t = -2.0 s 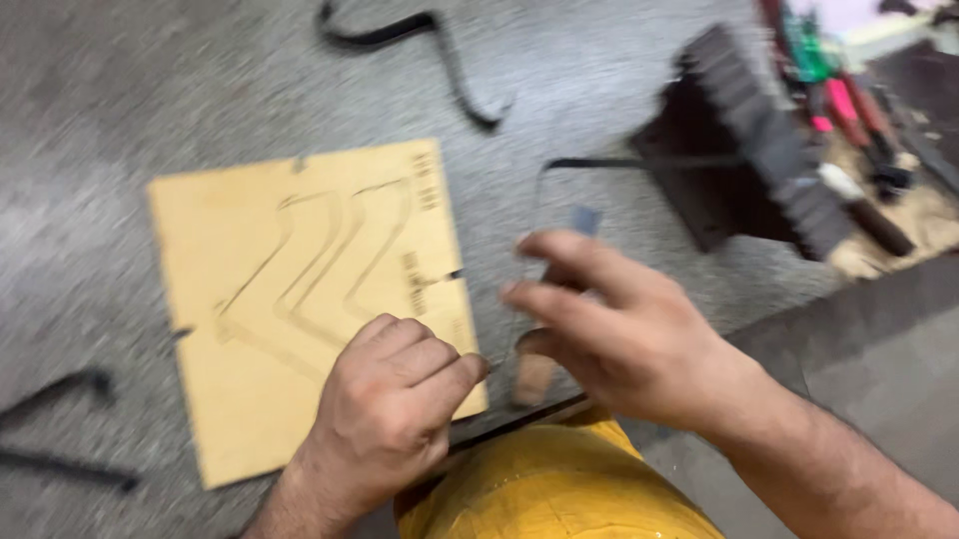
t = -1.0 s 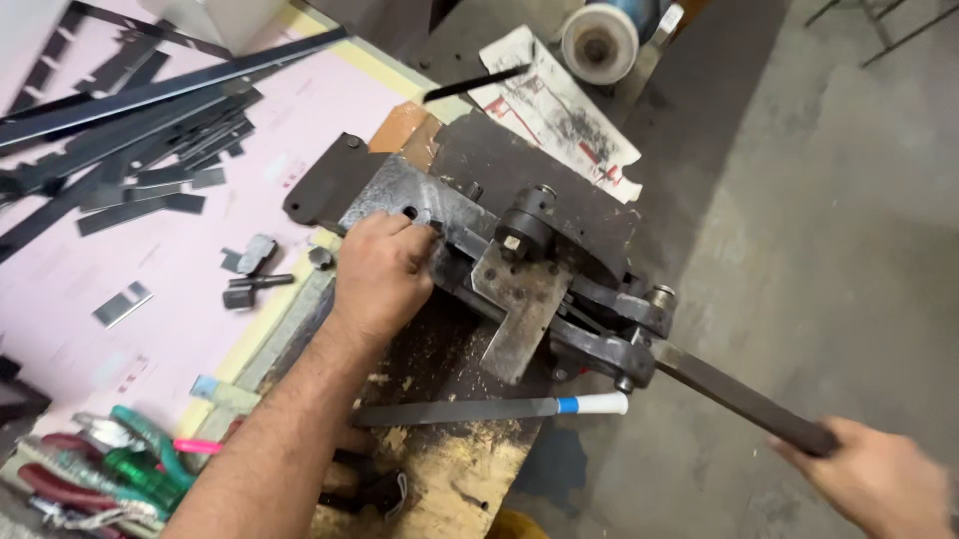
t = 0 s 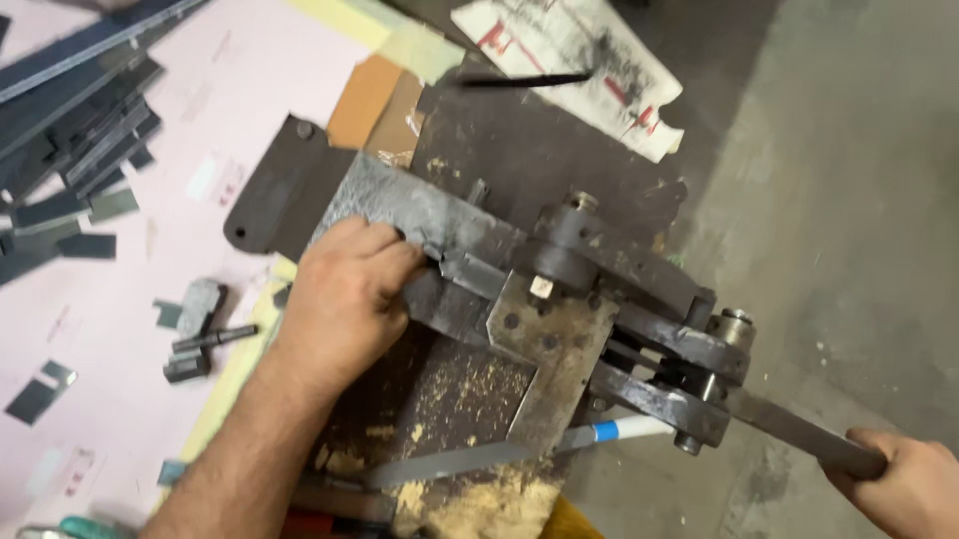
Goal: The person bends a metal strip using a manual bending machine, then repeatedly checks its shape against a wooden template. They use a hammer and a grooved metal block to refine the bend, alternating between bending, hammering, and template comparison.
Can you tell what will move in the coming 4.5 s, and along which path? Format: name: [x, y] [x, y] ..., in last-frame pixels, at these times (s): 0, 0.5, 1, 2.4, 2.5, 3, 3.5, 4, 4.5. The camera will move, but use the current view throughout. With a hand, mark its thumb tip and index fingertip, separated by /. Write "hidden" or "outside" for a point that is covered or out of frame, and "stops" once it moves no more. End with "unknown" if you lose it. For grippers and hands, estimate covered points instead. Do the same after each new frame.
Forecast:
bent steel strip: [454, 93] [474, 92] [391, 88] [322, 168] [252, 149] outside outside outside outside
left hand: [402, 278]/[420, 260] [406, 278]/[419, 257] [415, 279]/[427, 258] [349, 242]/[342, 242] [310, 276]/[303, 277] outside outside outside unknown
right hand: [843, 475]/[862, 480] [831, 467]/[845, 465] [806, 468]/[817, 455] [749, 449]/[761, 432] [735, 439]/[745, 432] outside outside outside outside

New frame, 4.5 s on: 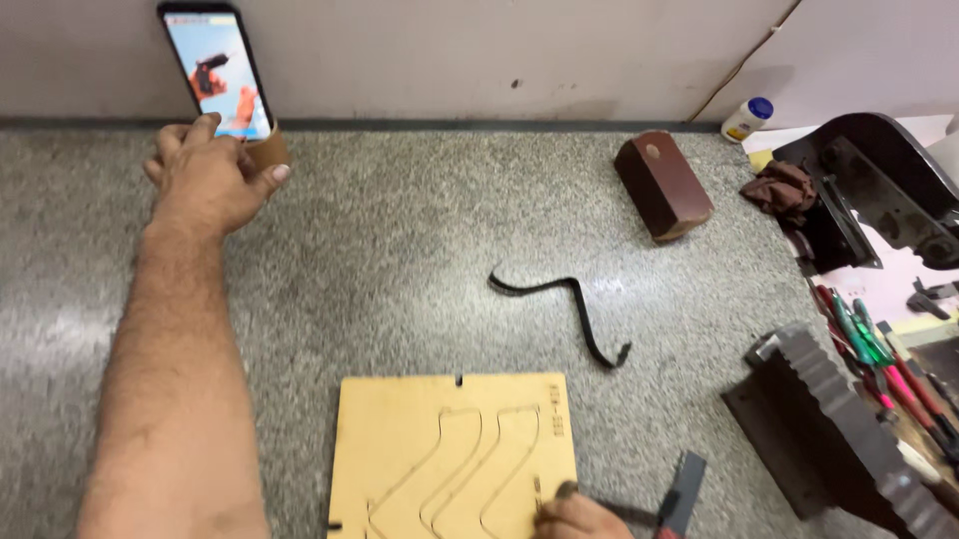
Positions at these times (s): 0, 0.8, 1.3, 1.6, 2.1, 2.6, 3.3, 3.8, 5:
bent steel strip: [566, 491] [554, 498] [540, 513] [526, 503] [516, 496] [512, 491] [505, 498] [507, 504] outside
left hand: [283, 177]/[247, 173] [244, 206]/[227, 204] outside outside outside outside outside outside outside
right hand: [559, 514]/[535, 524] outside/[531, 538] outside outside outside outside outside outside outside

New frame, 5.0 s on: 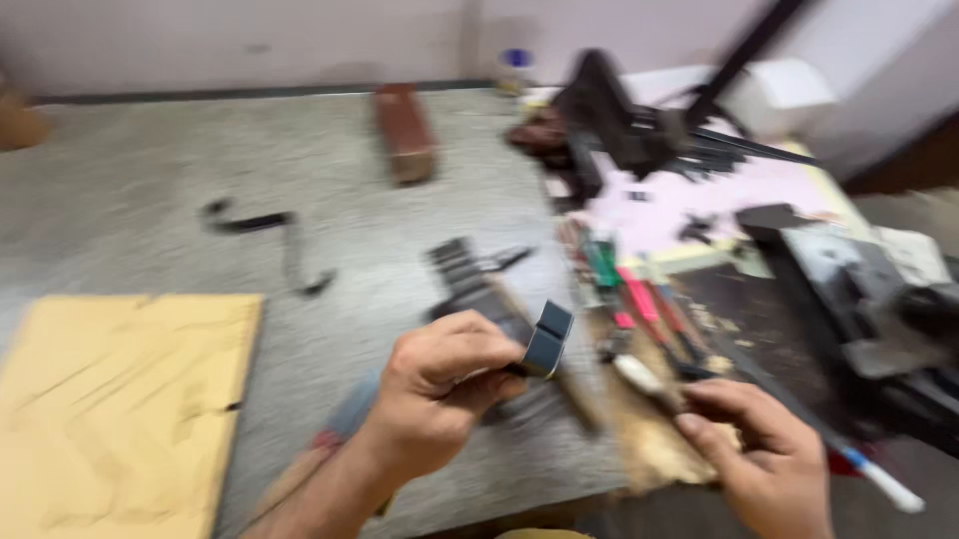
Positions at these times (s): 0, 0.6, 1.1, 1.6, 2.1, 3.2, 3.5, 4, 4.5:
bent steel strip: [542, 347] [717, 219] [715, 187] [721, 189] [721, 199] [786, 227] [714, 209] [733, 190] [794, 243]
left hand: [519, 389]/[524, 362] [779, 251]/[789, 241] [765, 233]/[768, 234] [768, 240]/[776, 242] [765, 240]/[782, 244] [771, 245]/[777, 241] [778, 233]/[778, 236] [798, 204]/[809, 211] [832, 214]/[837, 188]
right hand: [685, 411]/[689, 383] outside outside outside outside outside outside outside [788, 284]/[778, 234]

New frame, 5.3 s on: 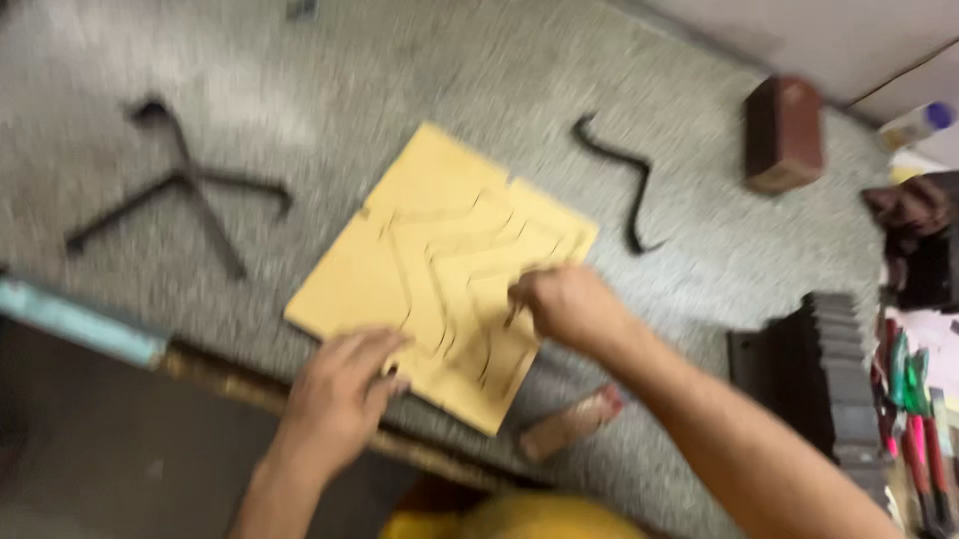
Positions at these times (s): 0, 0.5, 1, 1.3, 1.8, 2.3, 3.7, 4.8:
bent steel strip: [521, 299] [439, 287] [484, 223] [484, 218] [469, 218] [470, 224] [585, 240] outside
large wooden-handled cross-peen hammer: outside outside outside outside outside outside outside [859, 370]
left hand: [405, 372]/[403, 331] [380, 293]/[394, 291] [386, 297]/[390, 294] [392, 294]/[388, 293] [402, 290]/[386, 297] [394, 294]/[389, 298] [574, 347]/[590, 312] outside/[957, 449]
right hand: [533, 300]/[514, 300] [466, 293]/[439, 275] [463, 281]/[449, 272] [461, 280]/[447, 265] [457, 277]/[439, 263] [470, 287]/[441, 267] [584, 334]/[585, 324] [837, 437]/[868, 408]

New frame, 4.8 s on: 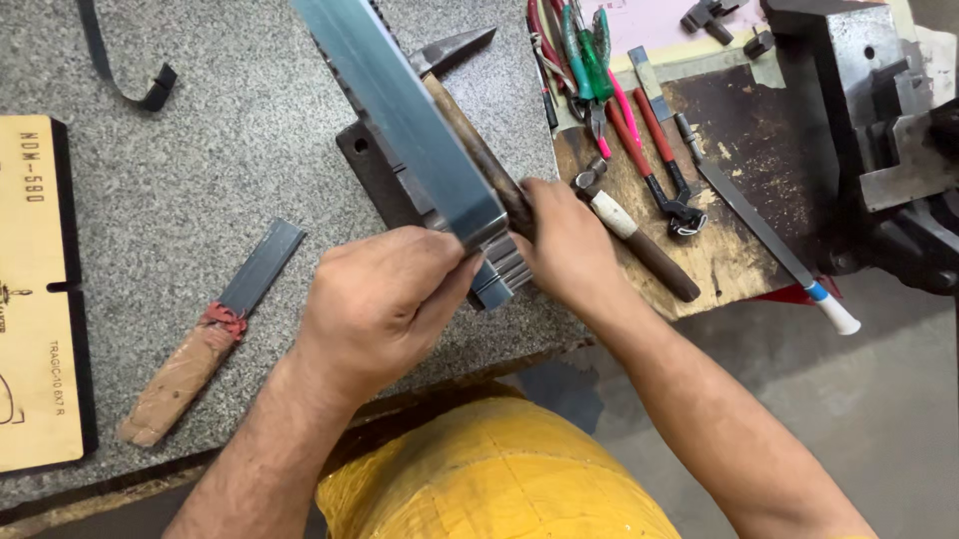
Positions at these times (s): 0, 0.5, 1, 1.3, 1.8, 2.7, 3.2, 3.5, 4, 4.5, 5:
bent steel strip: [450, 187] [504, 181] [520, 134] [506, 130] [555, 176] [544, 171] [529, 142] [536, 151] [536, 164] [376, 135] outside
large wooden-handled cross-peen hammer: [482, 153] [653, 191] [595, 338] [585, 333] [588, 342] [592, 332] [584, 339] [584, 332] [622, 354] [616, 271] [429, 372]
left hand: [475, 260]/[464, 258] [485, 240]/[478, 233] [484, 219]/[478, 215] [476, 219]/[474, 213] [475, 230]/[484, 215] [481, 222]/[483, 214] [484, 214]/[477, 209] [489, 215]/[476, 221] [490, 215]/[475, 225] [420, 228]/[415, 219] [114, 398]/[99, 387]
right hand: [511, 233]/[530, 181] [643, 328]/[645, 278] [628, 478]/[658, 413] [627, 475]/[652, 402] [622, 479]/[656, 407] [629, 470]/[657, 394] [619, 477]/[652, 403] [625, 478]/[647, 399] [629, 484]/[663, 407] [632, 370]/[668, 312] [549, 239]/[550, 188]

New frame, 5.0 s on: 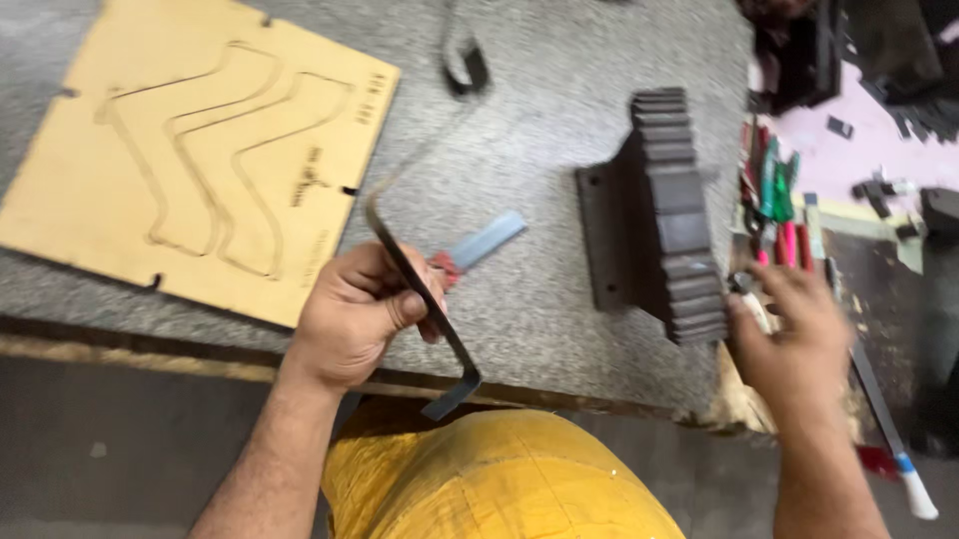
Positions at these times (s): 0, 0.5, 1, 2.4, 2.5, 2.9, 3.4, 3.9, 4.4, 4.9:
bent steel strip: [376, 214] [348, 271] [263, 140] [256, 138] [253, 138] [253, 140] [253, 140] [248, 130] [310, 132] [599, 177]
left hand: [424, 296]/[430, 282] [353, 345]/[393, 308] [149, 249]/[146, 226] [178, 251]/[183, 249] [177, 252]/[182, 250] [181, 246]/[182, 249] [189, 242]/[187, 248] [167, 244]/[145, 209] [326, 148]/[302, 106] [605, 143]/[606, 133]
right hand: [733, 302]/[752, 263] [332, 411]/[297, 395] [272, 224]/[231, 220] [277, 230]/[240, 221] [275, 230]/[239, 220] [276, 228]/[242, 221] [272, 222]/[240, 220] [257, 213]/[215, 205] [328, 149]/[332, 117] [826, 290]/[829, 280]

